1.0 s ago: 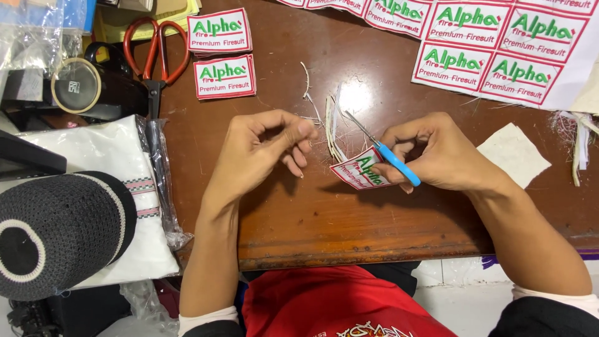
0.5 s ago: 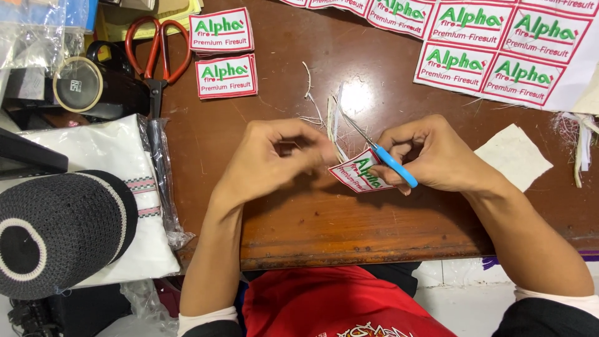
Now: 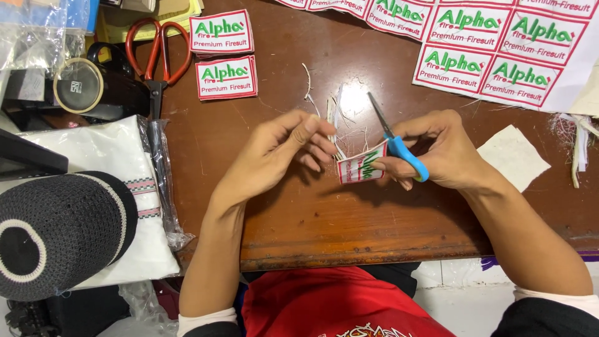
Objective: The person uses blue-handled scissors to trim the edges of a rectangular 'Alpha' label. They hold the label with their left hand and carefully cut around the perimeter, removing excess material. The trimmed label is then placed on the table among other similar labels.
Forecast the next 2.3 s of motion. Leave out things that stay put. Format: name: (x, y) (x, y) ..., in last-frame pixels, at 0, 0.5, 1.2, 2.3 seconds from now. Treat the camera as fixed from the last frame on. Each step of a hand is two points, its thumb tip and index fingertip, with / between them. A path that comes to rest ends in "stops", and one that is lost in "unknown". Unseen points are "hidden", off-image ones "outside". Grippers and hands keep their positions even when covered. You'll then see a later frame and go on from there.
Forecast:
blue-handled scissors: (394, 142) (414, 108) (419, 106) (386, 138)
rectangular Alpha label with red border: (362, 166) (341, 133) (326, 120) (298, 107)
left hand: (315, 119)/(334, 130) (349, 148)/(345, 114) (343, 129)/(333, 128) (323, 115)/(316, 114)
right hand: (373, 168)/(382, 168) (380, 136)/(384, 119) (384, 126)/(387, 124) (354, 177)/(365, 157)

